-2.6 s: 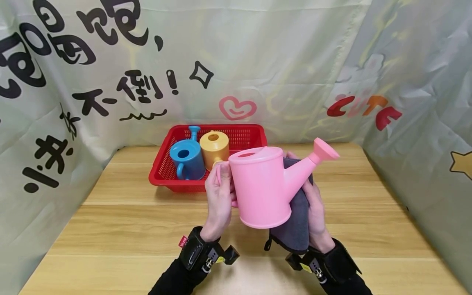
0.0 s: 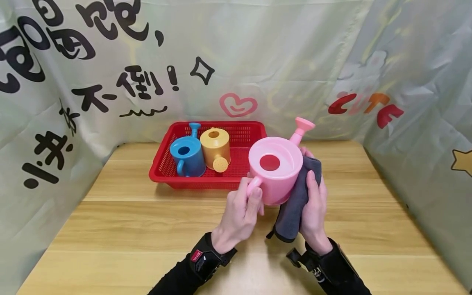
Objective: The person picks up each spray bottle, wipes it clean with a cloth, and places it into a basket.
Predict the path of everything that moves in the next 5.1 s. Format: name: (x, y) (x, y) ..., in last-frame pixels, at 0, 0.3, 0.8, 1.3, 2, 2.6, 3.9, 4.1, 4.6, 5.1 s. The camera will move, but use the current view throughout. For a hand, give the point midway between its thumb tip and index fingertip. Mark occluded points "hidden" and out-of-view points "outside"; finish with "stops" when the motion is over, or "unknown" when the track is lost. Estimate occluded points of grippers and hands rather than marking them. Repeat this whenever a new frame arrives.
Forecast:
pink watering can: (275, 172) (278, 174) (276, 172) (275, 170) (274, 170) (283, 175) (267, 168) (266, 168) (266, 167) (263, 165)
dark gray cloth: (296, 199) (303, 192) (303, 191) (297, 196) (297, 185) (308, 188) (308, 184) (309, 183) (319, 181) (339, 178)
left hand: (266, 192) (270, 197) (270, 197) (270, 196) (276, 200) (287, 210) (267, 189) (267, 190) (266, 188) (264, 186)
right hand: (313, 160) (318, 162) (317, 163) (312, 161) (306, 175) (325, 161) (332, 152) (332, 150) (341, 147) (363, 145)

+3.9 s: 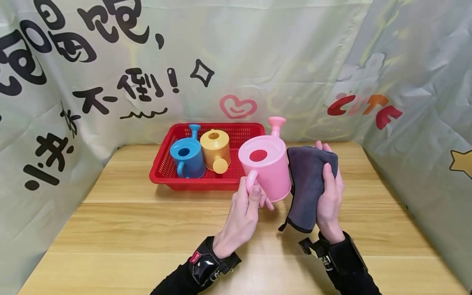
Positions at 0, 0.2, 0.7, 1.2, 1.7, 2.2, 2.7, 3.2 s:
pink watering can: (266, 169) (266, 169) (266, 168) (263, 166) (257, 161) (251, 156) (243, 144) (243, 147)
dark gray cloth: (308, 185) (309, 184) (319, 182) (339, 179) (350, 184) (312, 202) stops
left hand: (267, 190) (267, 190) (266, 189) (263, 187) (258, 181) (254, 176) (256, 158) (253, 161)
right hand: (331, 153) (331, 151) (340, 148) (362, 146) (360, 151) (289, 194) (289, 196) unknown

